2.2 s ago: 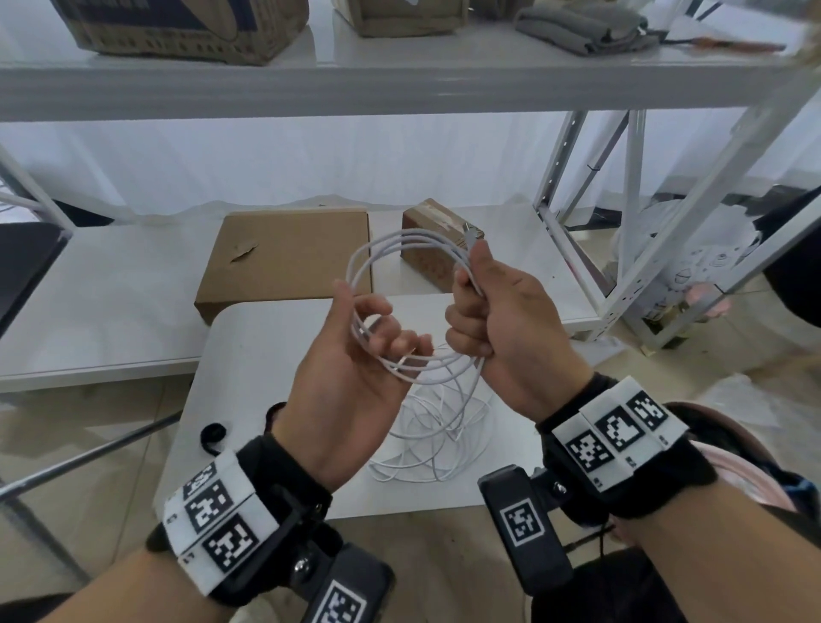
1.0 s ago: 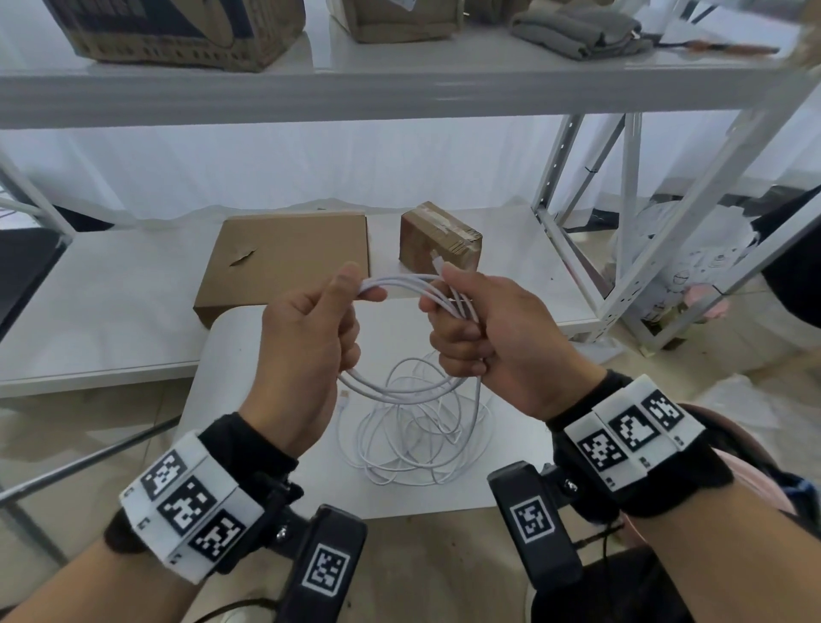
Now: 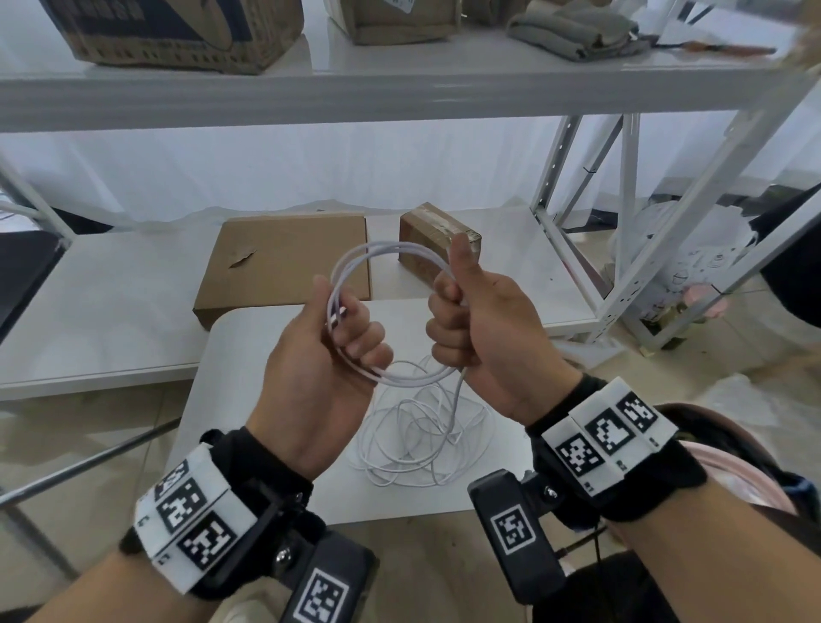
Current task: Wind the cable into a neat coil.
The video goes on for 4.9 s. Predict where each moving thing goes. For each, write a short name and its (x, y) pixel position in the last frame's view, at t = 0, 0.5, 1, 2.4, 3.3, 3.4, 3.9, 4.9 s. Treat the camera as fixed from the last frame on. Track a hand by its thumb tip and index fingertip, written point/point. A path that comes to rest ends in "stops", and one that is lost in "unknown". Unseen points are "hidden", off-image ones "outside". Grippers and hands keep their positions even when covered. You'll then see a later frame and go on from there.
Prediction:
white cable: (408, 378) (412, 377) (441, 333) (419, 396) (415, 378) (415, 378) (409, 395) (439, 339)
left hand: (321, 274)/(348, 306) (326, 273)/(363, 310) (430, 361)/(462, 409) (387, 293)/(410, 329) (349, 281)/(382, 297) (338, 273)/(374, 296) (343, 276)/(352, 303) (351, 310)/(353, 310)
right hand: (455, 236)/(463, 294) (450, 238)/(472, 301) (532, 218)/(521, 282) (427, 303)/(433, 325) (467, 255)/(438, 295) (465, 258)/(432, 290) (439, 266)/(417, 315) (527, 223)/(527, 280)

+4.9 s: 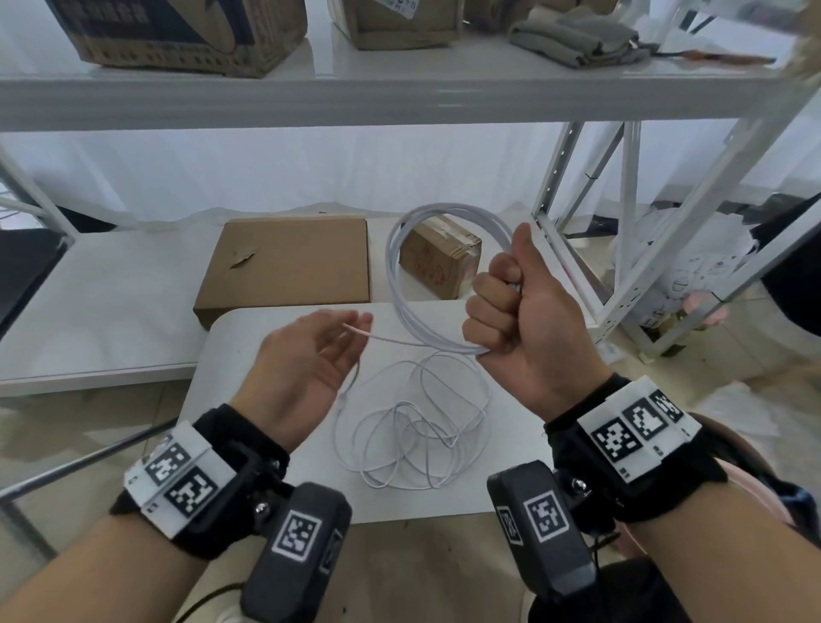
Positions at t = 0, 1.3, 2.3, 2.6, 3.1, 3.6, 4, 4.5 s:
white cable: (434, 342) (404, 391) (416, 403) (404, 423) (402, 414) (413, 390) (416, 400) (402, 394)
left hand: (347, 312)/(349, 312) (327, 311)/(327, 329) (326, 303)/(324, 299) (355, 299)/(379, 281) (393, 311)/(406, 318) (351, 292)/(389, 303) (362, 289)/(407, 321) (331, 274)/(363, 316)
right hand: (522, 228)/(521, 285) (461, 260)/(485, 313) (468, 281)/(495, 326) (400, 373)/(429, 390) (385, 358)/(407, 371) (430, 300)/(436, 302) (424, 306)/(442, 311) (419, 312)/(430, 339)

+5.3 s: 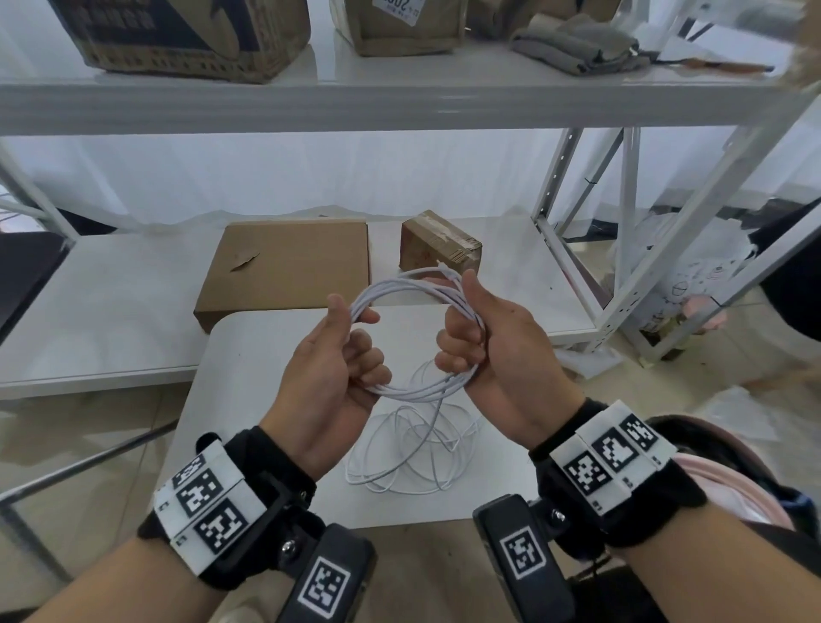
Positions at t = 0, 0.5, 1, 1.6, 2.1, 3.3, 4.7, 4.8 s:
white cable: (416, 389) (410, 417) (411, 414) (408, 413) (417, 395) (396, 369) (419, 363) (417, 355)
left hand: (335, 292)/(371, 320) (410, 308)/(405, 285) (409, 311)/(407, 316) (393, 290)/(391, 302) (365, 272)/(364, 295) (298, 269)/(335, 286) (340, 294)/(368, 317) (330, 292)/(360, 314)
right hand: (466, 271)/(442, 295) (442, 292)/(416, 323) (435, 289)/(430, 352) (444, 282)/(424, 337) (459, 273)/(436, 291) (443, 293)/(406, 300) (474, 264)/(444, 278) (456, 277)/(424, 280)

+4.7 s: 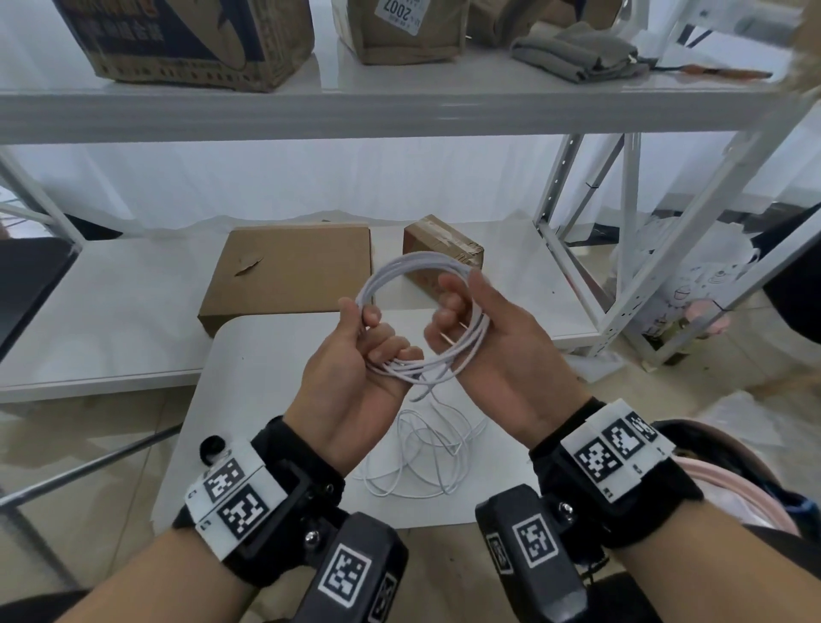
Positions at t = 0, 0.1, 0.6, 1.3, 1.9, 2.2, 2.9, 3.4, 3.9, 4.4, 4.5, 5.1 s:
white cable: (421, 367) (419, 359) (442, 373) (410, 387) (391, 403) (399, 413) (391, 396) (408, 406) (415, 428) (415, 389) (413, 388) (417, 410)
left hand: (343, 298)/(371, 322) (334, 297)/(363, 319) (372, 295)/(400, 320) (403, 367)/(407, 384) (367, 331)/(369, 350) (371, 286)/(391, 334) (332, 264)/(347, 316) (371, 272)/(390, 313) (404, 289)/(408, 315) (371, 274)/(392, 277) (361, 267)/(384, 278) (405, 291)/(419, 284)
right hand: (476, 269)/(445, 283) (457, 282)/(426, 285) (519, 270)/(481, 287) (483, 279)/(472, 328) (420, 348)/(409, 380) (399, 388)/(436, 328) (433, 289)/(416, 319) (447, 263)/(390, 320) (412, 301)/(403, 357) (471, 254)/(470, 302) (458, 263)/(448, 299) (444, 270)/(441, 321)

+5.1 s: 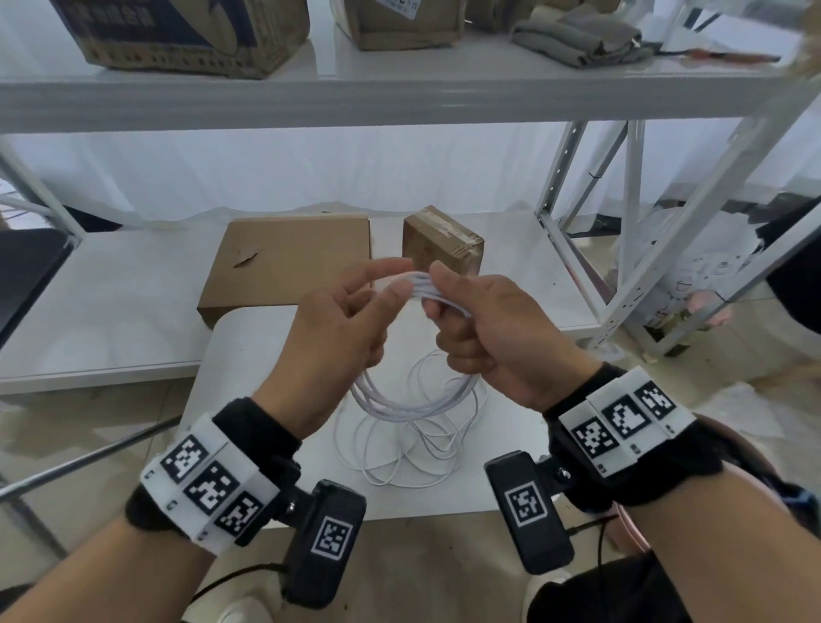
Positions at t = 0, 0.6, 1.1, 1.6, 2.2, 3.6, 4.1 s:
white cable: (410, 401) (419, 376) (426, 324) (450, 289) (400, 372) (399, 370) (403, 361)
left hand: (399, 281)/(414, 274) (365, 260)/(367, 304) (393, 344)/(412, 320) (436, 368)/(459, 371) (366, 334)/(385, 323) (412, 299)/(418, 290) (392, 264)/(396, 242)
right hand: (438, 259)/(435, 312) (459, 242)/(426, 293) (514, 208)/(505, 250) (529, 200)/(530, 234) (486, 242)/(489, 291) (426, 303)/(414, 310) (436, 289)/(427, 321)

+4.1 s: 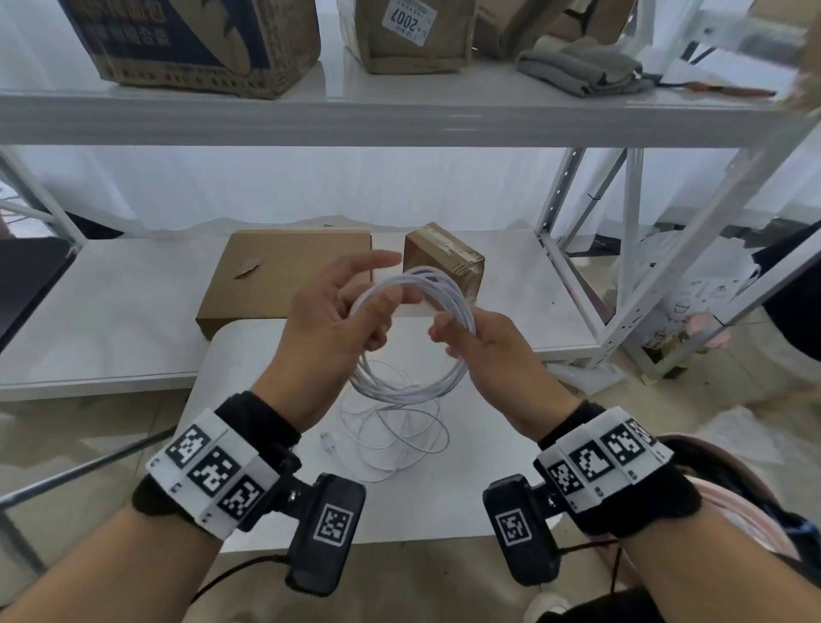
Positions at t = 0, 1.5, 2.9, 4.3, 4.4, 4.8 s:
white cable: (405, 383) (499, 307) (496, 312) (471, 323) (468, 324) (502, 306)
left hand: (397, 286)/(402, 265) (403, 350)/(401, 356) (405, 346)/(398, 354) (382, 336)/(379, 341) (385, 346)/(397, 343) (416, 372)/(403, 383)
right hand: (440, 311)/(429, 342) (596, 258)/(593, 272) (595, 264)/(590, 277) (564, 251)/(556, 272) (561, 249)/(554, 270) (593, 242)/(589, 263)

